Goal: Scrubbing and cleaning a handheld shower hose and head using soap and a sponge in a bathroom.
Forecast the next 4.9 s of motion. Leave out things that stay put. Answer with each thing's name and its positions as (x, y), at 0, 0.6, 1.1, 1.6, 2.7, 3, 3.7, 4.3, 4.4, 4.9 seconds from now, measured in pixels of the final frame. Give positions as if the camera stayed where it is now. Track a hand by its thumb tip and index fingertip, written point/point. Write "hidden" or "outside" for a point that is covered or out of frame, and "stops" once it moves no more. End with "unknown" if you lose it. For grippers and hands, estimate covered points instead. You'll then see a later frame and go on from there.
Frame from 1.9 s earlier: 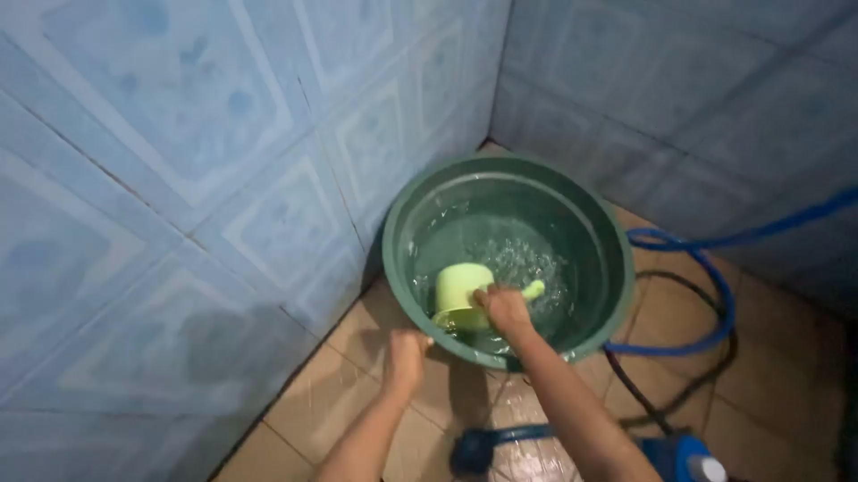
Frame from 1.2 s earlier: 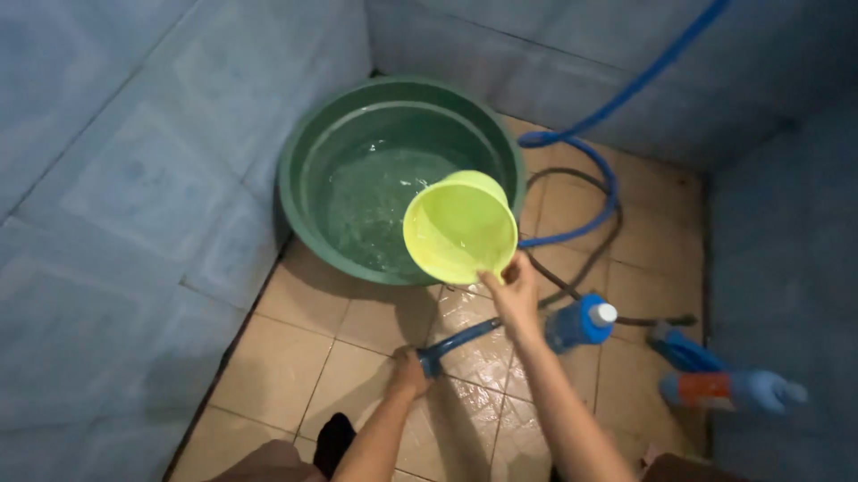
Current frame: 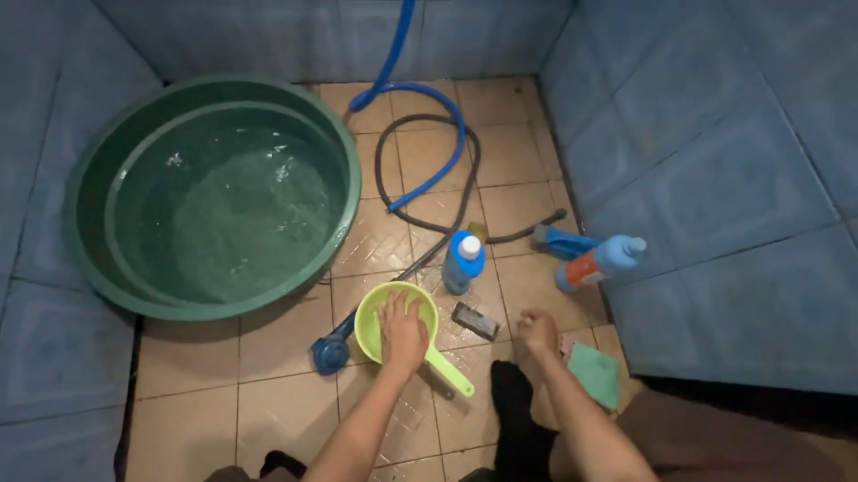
lime green water dipper: (391, 323) (381, 315) (381, 315) (381, 315) (380, 288) (394, 255) (307, 136) (272, 210) (282, 192) (290, 119)
olive yellow sponge: (479, 232) (482, 234) (497, 258) (497, 247) (426, 265) (427, 240) (428, 189) (410, 207) (408, 203) (389, 186)
bright blue liquid soap bottle: (463, 264) (463, 264) (468, 268) (474, 269) (489, 265) stops
white bottle cap: (469, 248) (469, 248) (476, 254) (476, 260) (493, 264) stops
left hand: (418, 322)/(418, 298) (438, 320)/(431, 294) (472, 290)/(442, 250) (485, 267)/(475, 247) (429, 327)/(416, 315) (430, 315)/(415, 287) (353, 208)/(336, 202) (299, 239)/(287, 240) (302, 231)/(292, 226) (326, 193)/(311, 182)
right hand: (519, 321)/(525, 312) (467, 255)/(466, 240) (489, 269)/(499, 270) (482, 249)/(483, 249) (426, 240)/(425, 245) (440, 232)/(430, 239) (438, 171)/(428, 178) (419, 186)/(416, 194) (417, 185)/(410, 193) (398, 168)/(388, 173)

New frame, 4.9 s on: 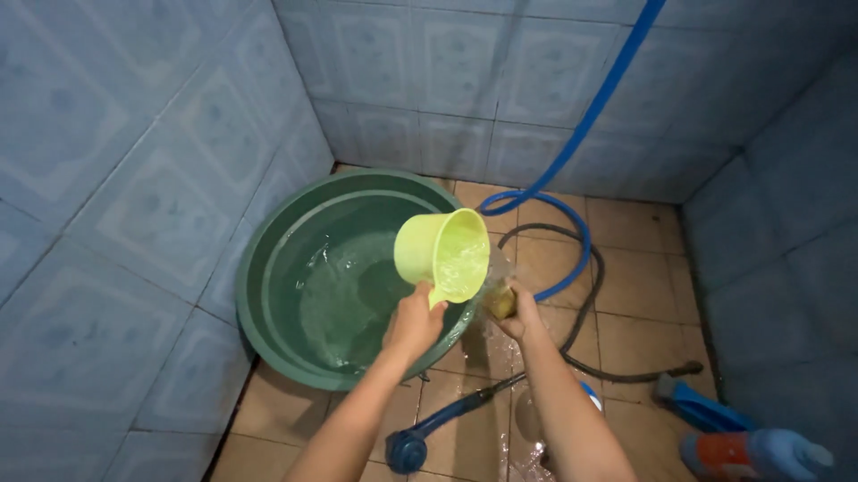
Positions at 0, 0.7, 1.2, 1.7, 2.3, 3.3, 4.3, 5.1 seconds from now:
lime green water dipper: (444, 254) (480, 255) (490, 241) (373, 287) (299, 311) stops
olive yellow sponge: (500, 301) (509, 312) (511, 306) (485, 332) (436, 393) stops
bright blue liquid soap bottle: (589, 399) (589, 399) (589, 399) (589, 399) (562, 396) (478, 447) (513, 397) (516, 377)
white bottle cap: (590, 406) (590, 406) (590, 406) (590, 406) (581, 385) (462, 418) (407, 428) (404, 431)
left hand: (444, 302)/(431, 287) (473, 314)/(462, 301) (475, 310)/(469, 297) (382, 319)/(364, 312) (427, 393)/(411, 372) (485, 401)/(470, 394) (412, 418)/(402, 408) (406, 420)/(404, 408)
right hand: (508, 279)/(497, 281) (505, 297)/(504, 288) (518, 285)/(508, 283) (486, 311)/(481, 316) (525, 408)/(549, 423) (461, 443)/(471, 414) (497, 398)/(494, 373) (487, 386)/(486, 360)

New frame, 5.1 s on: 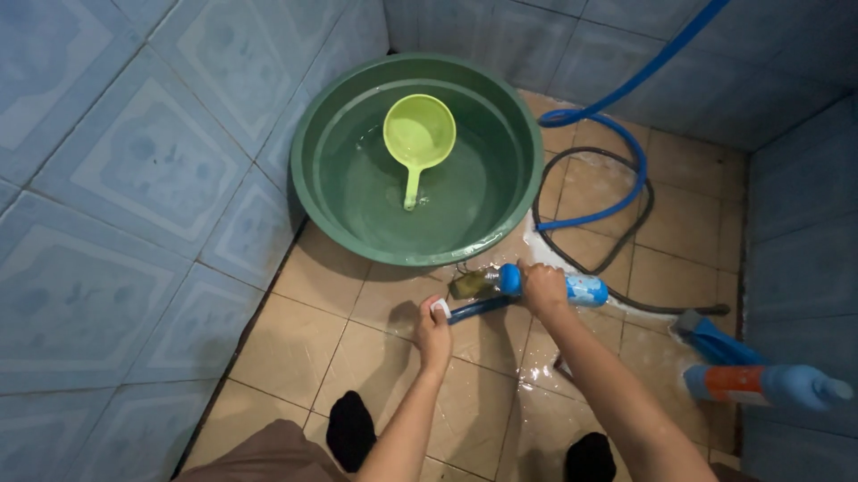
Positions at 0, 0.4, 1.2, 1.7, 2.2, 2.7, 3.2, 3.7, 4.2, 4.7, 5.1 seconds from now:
lime green water dipper: (420, 133) (420, 133) (420, 133) (420, 133) (420, 133) (420, 133) (420, 133) (355, 167) (416, 154) (472, 316) (515, 332)
bright blue liquid soap bottle: (550, 285) (556, 283) (558, 276) (556, 274) (547, 281) (546, 275) (551, 284) (557, 282) (561, 284) (632, 263) (638, 266)
white bottle cap: (440, 308) (443, 312) (443, 311) (445, 310) (420, 267) (417, 219) (415, 188) (395, 205) hidden hidden hidden
left hand: (437, 305)/(436, 295) (439, 307)/(438, 299) (439, 305)/(441, 297) (441, 305)/(442, 297) (427, 253)/(430, 251) (418, 191)/(402, 189) (404, 167)/(408, 170) (376, 192)/(383, 187) (387, 189)/(384, 183) (439, 256)/(433, 255) (474, 291)/(464, 299)
right hand: (517, 290)/(522, 267) (523, 289)/(528, 267) (528, 277)/(526, 258) (532, 270)/(527, 261) (527, 285)/(522, 259) (528, 284)/(525, 262) (534, 293)/(527, 270) (538, 293)/(535, 268) (541, 280)/(537, 264) (592, 253)/(585, 242) (598, 255)/(593, 251)

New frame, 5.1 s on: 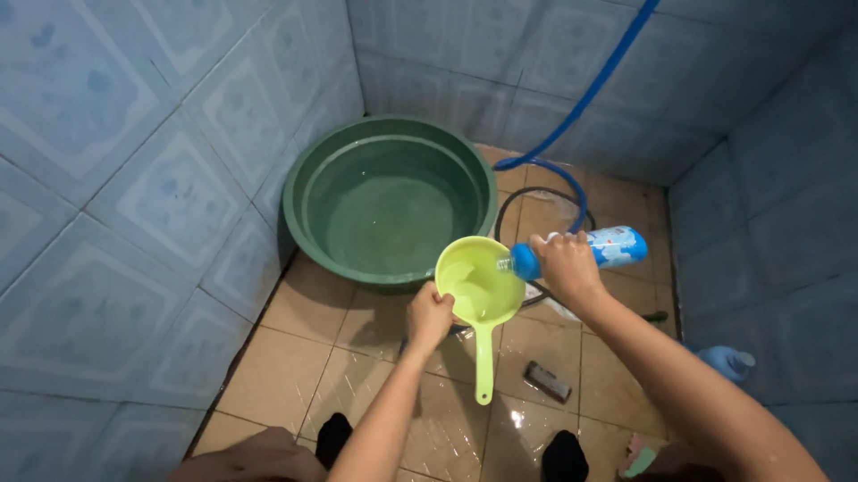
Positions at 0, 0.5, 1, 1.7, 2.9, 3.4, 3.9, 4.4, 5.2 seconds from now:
lime green water dipper: (479, 283) (482, 295) (477, 309) (485, 341) (474, 355) stops
bright blue liquid soap bottle: (576, 253) (573, 271) (571, 271) (541, 319) (550, 315) (554, 323) (561, 317) (588, 334) (723, 436)
white bottle cap: hidden hidden hidden (467, 375) (549, 285) (566, 278) (588, 266) (629, 298) (767, 422)
left hand: (449, 294)/(441, 303) (452, 311)/(447, 318) (449, 326)/(445, 333) (461, 361)/(463, 359) (535, 308)/(527, 287) (556, 309)/(524, 239) (575, 307)/(547, 271) (600, 326)/(584, 285) (591, 368)/(584, 329)
right hand: (547, 252)/(543, 249) (548, 274)/(541, 267) (548, 276)/(540, 267) (529, 344)/(534, 311) (530, 336)/(541, 305) (525, 340)/(545, 298) (536, 334)/(556, 298) (560, 339)/(591, 328) (688, 417)/(736, 471)

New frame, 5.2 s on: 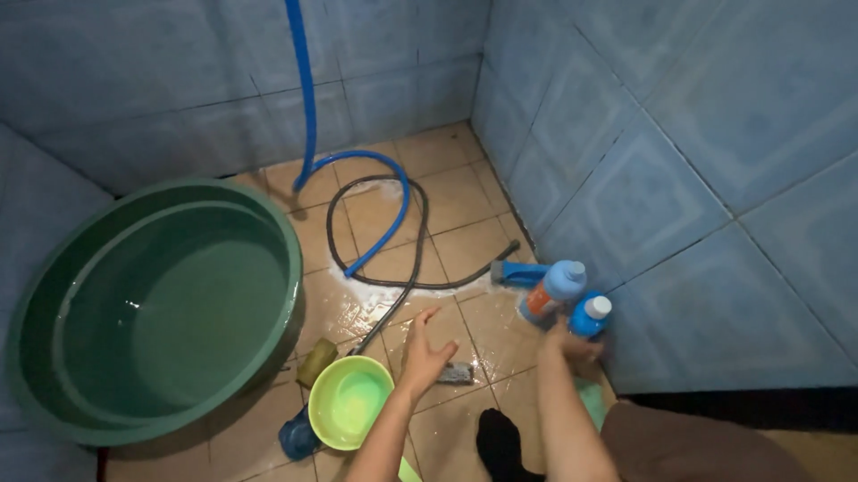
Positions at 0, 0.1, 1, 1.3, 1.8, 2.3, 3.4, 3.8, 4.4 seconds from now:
pale blue bottle with orange label: (551, 292) (551, 292) (433, 324) (426, 368) (406, 362) (412, 360) (425, 362) (439, 366) (454, 323)
left hand: (456, 342)/(435, 308) (456, 339)/(434, 306) (439, 359)/(416, 350) (411, 361)/(436, 349) (384, 368)/(420, 350) (387, 362)/(416, 347) (397, 355)/(428, 333) (405, 365)/(442, 354) (456, 324)/(446, 313)
right hand: (564, 308)/(612, 330) (542, 302)/(574, 317) (438, 337)/(437, 297) (424, 377)/(407, 344) (394, 400)/(377, 366) (480, 408)/(461, 376) (414, 396)/(411, 369) (435, 384)/(433, 364) (447, 340)/(443, 303)

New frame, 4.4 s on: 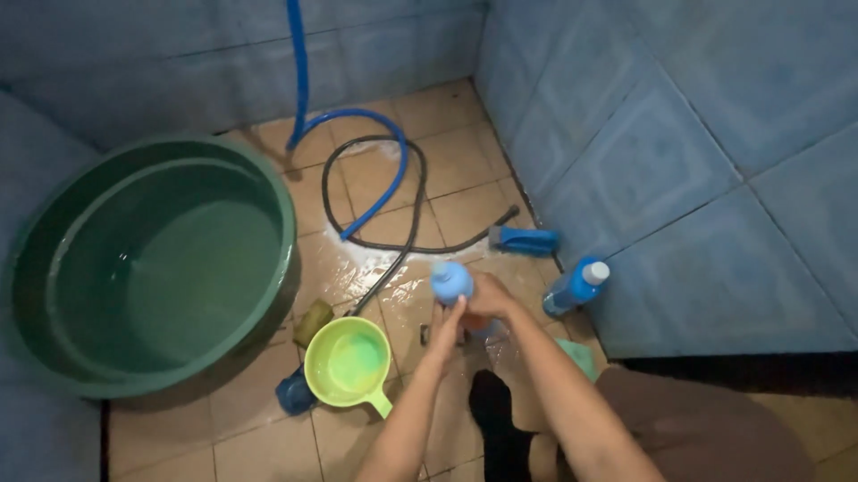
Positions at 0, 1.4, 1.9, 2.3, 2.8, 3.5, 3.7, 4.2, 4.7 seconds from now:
lime green water dipper: (347, 361) (358, 376) (373, 359) (379, 357) (332, 423) (246, 443) (258, 436) (236, 442) (227, 437)
olive yellow sponge: (312, 323) (312, 323) (312, 323) (312, 323) (335, 347) (272, 436) (254, 402) (282, 399) (301, 404)
pale blue bottle with orange label: (461, 296) (546, 264) stops
small wooden scrub brush: (432, 335) (437, 349) (399, 297) (373, 293) (417, 330) stops
left hand: (462, 297)/(451, 287) (337, 401)/(316, 400) (407, 396)/(405, 389) (389, 399)/(378, 396) (314, 464)/outside outside (264, 478)/(258, 478) (247, 481)/(251, 481) (256, 468)/(237, 480)
right hand: (452, 313)/(448, 277) (438, 355)/(447, 334) (399, 297)/(418, 278) (387, 294)/(386, 276) (358, 339)/(334, 330) (274, 439)/(271, 434) (264, 401)/(253, 402) (292, 402)/(288, 388) (319, 417)/(306, 391)

